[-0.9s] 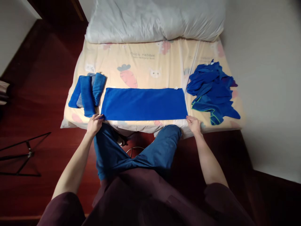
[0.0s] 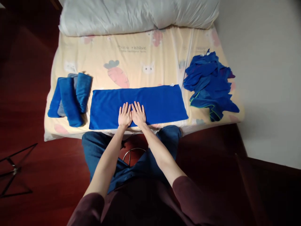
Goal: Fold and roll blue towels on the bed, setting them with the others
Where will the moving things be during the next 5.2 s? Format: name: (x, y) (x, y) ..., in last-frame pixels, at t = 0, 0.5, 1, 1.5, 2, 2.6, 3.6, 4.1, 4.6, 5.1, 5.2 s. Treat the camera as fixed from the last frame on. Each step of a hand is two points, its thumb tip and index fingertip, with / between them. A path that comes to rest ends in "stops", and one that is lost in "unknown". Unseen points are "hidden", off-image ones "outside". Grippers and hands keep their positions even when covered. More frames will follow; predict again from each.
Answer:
left hand: (132, 111)/(131, 103) (129, 111)/(126, 103) (107, 116)/(101, 108) (105, 117)/(97, 110) (105, 120)/(98, 113) (134, 106)/(134, 99) (110, 95)/(105, 89) (104, 94)/(98, 88) (104, 102)/(98, 96) (101, 124)/(93, 117) (100, 131)/(93, 123)
right hand: (131, 110)/(128, 101) (133, 110)/(135, 102) (155, 108)/(158, 100) (178, 109)/(184, 104) (176, 110)/(181, 105) (134, 107)/(132, 100) (156, 91)/(160, 85) (172, 90)/(176, 84) (176, 98)/(181, 92) (181, 111)/(185, 105) (182, 116)/(185, 110)

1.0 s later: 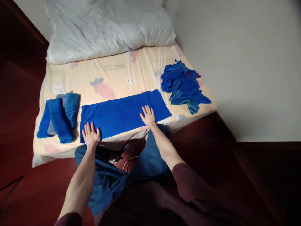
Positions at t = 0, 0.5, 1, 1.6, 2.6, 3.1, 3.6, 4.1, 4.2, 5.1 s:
left hand: (98, 128)/(92, 122) (96, 130)/(88, 124) (96, 132)/(89, 127) (122, 115)/(121, 109) (99, 110)/(94, 105) (93, 110)/(87, 105) (94, 117)/(88, 112) (93, 138)/(85, 132) (92, 144)/(85, 138) (89, 148)/(82, 144)
right hand: (141, 113)/(143, 107) (162, 111)/(166, 106) (160, 112)/(164, 107) (123, 116)/(120, 110) (140, 99)/(142, 93) (154, 96)/(156, 91) (159, 102)/(161, 96) (165, 112)/(167, 106) (166, 116)/(169, 110) (144, 134)/(143, 129)

